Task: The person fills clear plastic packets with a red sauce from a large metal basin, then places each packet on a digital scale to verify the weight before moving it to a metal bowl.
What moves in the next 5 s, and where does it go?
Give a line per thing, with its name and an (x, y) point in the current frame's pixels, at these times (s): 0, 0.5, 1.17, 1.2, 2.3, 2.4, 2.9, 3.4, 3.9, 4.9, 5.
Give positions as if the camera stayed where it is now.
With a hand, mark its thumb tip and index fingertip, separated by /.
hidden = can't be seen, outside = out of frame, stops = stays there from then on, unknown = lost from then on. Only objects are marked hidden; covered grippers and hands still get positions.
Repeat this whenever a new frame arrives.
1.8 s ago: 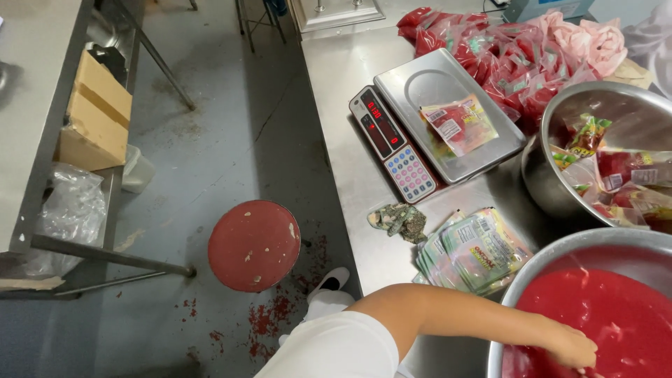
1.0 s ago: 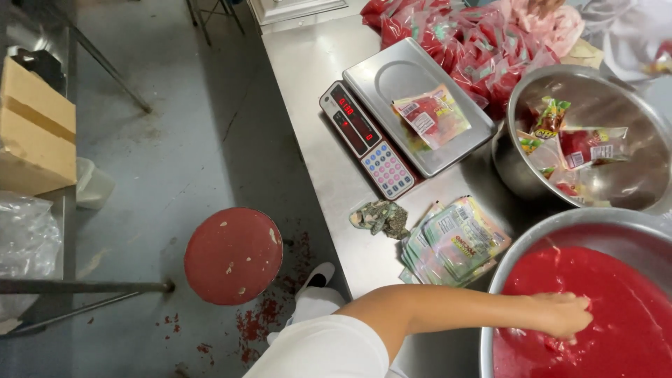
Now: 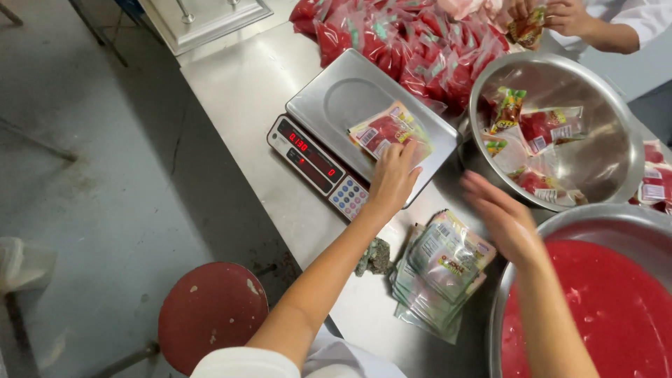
printed plastic sauce packet: (388, 133) (384, 127) (473, 156) (493, 166) (563, 301) (561, 300) (554, 299) (552, 297) (552, 296) (537, 300) (535, 301)
small round metal cup: hidden hidden hidden hidden outside outside (569, 316) (560, 314) (578, 319) (639, 328) (632, 329)
left hand: (419, 170)/(416, 145) (420, 145)/(417, 135) (515, 142)/(522, 139) (542, 154)/(550, 151) (614, 301)/(621, 297) (613, 300)/(617, 296) (607, 299)/(607, 292) (609, 299)/(602, 291) (598, 288)/(592, 286) (572, 288)/(559, 303) (564, 285)/(554, 299)
right hand: (477, 203)/(473, 176) (562, 353)/(564, 351) (565, 353)/(580, 348) (564, 354)/(578, 348) outside outside (580, 336)/(582, 335) (574, 336)/(575, 334) (594, 338)/(593, 335) (668, 349)/outside (661, 353)/(666, 349)

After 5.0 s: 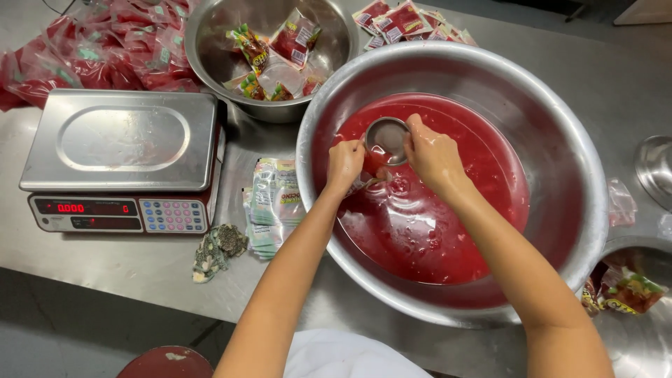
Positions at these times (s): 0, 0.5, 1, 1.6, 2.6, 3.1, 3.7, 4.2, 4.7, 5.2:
printed plastic sauce packet: (369, 171) (385, 171) (387, 175) (144, 118) (140, 132) (142, 128) (311, 41) (320, 55) stops
left hand: (359, 146)/(364, 160) (387, 142)/(388, 152) (375, 153)/(382, 151) (92, 103)/(106, 89) (83, 118)/(93, 116) (40, 127)/(52, 121) (23, 179)/(38, 174) (75, 154)/(84, 141) (287, 224)/(292, 211) (284, 221)/(286, 211)
right hand: (410, 142)/(411, 137) (406, 201)/(394, 179) (404, 184)/(402, 179) (151, 118)/(140, 108) (127, 133)/(121, 88) (145, 110)/(148, 110) (316, 27)/(317, 30) (325, 57)/(325, 47) (360, 215)/(362, 207) (337, 210)/(338, 201)

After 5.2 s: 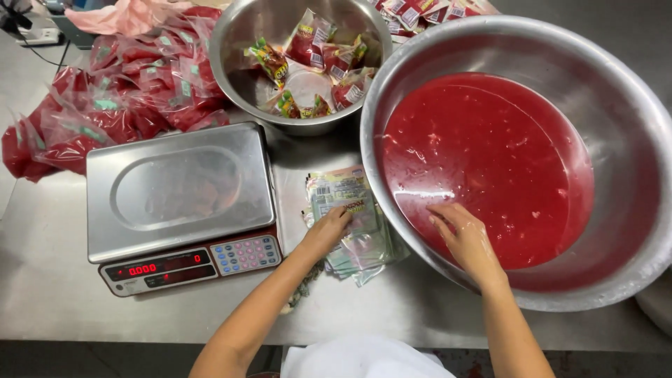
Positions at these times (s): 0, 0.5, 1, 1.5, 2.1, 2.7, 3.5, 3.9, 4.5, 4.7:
printed plastic sauce packet: (344, 202) (336, 197) (307, 185) (332, 169) (437, 131) (435, 130) (428, 128) (427, 129) (427, 135) (431, 136)
left hand: (349, 233)/(348, 223) (347, 212)/(348, 211) (320, 194)/(325, 189) (317, 162)/(327, 146) (432, 129)/(445, 112) (425, 129)/(438, 113) (421, 128)/(431, 111) (419, 128)/(429, 111) (424, 130)/(429, 114) (425, 128)/(427, 116)
right hand: (430, 220)/(426, 210) (373, 224)/(364, 217) (333, 198)/(332, 177) (356, 172)/(347, 157) (463, 193)/(454, 165) (456, 179)/(454, 173) (454, 172)/(450, 164) (458, 203)/(453, 198) (478, 185)/(472, 170) (487, 180)/(480, 167)

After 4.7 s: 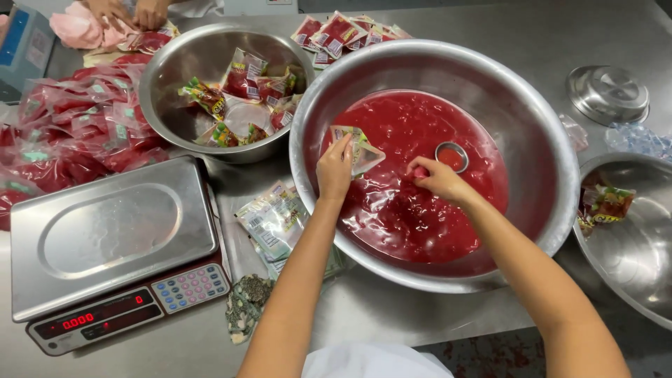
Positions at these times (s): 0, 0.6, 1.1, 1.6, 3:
printed plastic sauce packet: (356, 151) (346, 171) (366, 178) (368, 164) (348, 143)
clump of red marinated meat: (419, 173) (350, 152) hidden hidden hidden
left hand: (350, 144)/(351, 134) (342, 151)/(346, 154) (372, 147)/(374, 148) (365, 129)/(369, 128) (334, 119)/(335, 118)
right hand: (413, 184)/(405, 173) (359, 164)/(350, 153) (359, 172)/(353, 166) (376, 146)/(366, 141) (399, 137)/(396, 125)

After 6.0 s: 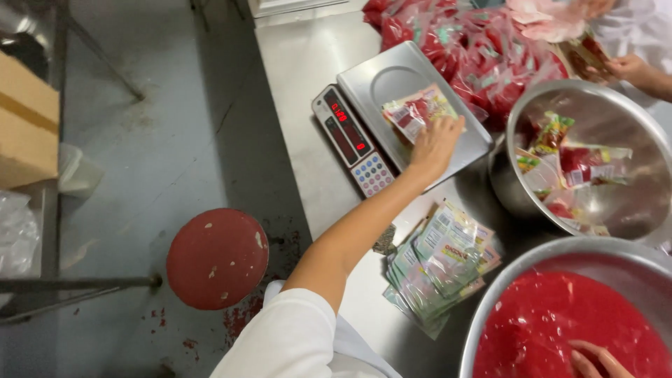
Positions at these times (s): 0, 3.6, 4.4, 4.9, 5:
printed plastic sauce packet: (420, 113) (423, 127) (591, 338) (561, 326) (557, 325)
small round metal cup: hidden outside (564, 365) outside outside
left hand: (443, 142)/(460, 122) (455, 133)/(453, 132) (642, 325)/(643, 326) (606, 318)/(600, 320) (596, 316)/(588, 316)
right hand: (572, 354)/(568, 346) outside (555, 377)/(555, 372) outside outside

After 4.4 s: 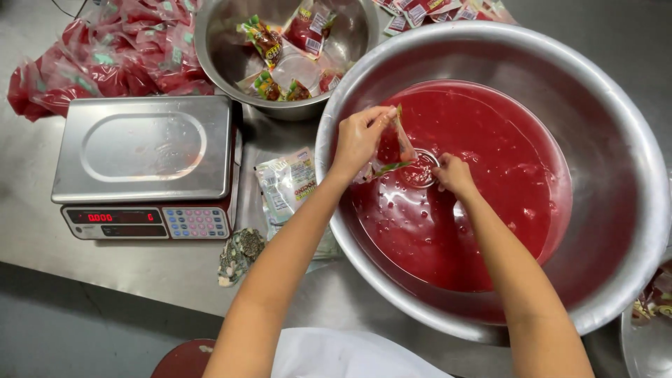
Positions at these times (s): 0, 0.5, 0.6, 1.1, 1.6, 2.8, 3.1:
printed plastic sauce packet: (388, 149) (378, 159) (378, 159) (380, 169) (389, 170) (152, 138) (141, 133)
small round metal cup: (419, 168) (427, 160) (431, 154) (427, 124) (439, 187) hidden hidden
left hand: (393, 109)/(396, 107) (384, 126)/(388, 128) (382, 129)/(384, 132) (386, 135)/(390, 139) (391, 140)/(394, 142) (126, 118)/(134, 114) (123, 120)/(129, 117)
right hand: (435, 172)/(434, 168) (447, 165)/(444, 162) (450, 156)/(447, 153) (451, 120)/(455, 114) (438, 185)/(433, 160) (155, 139)/(147, 135) (146, 140)/(116, 91)

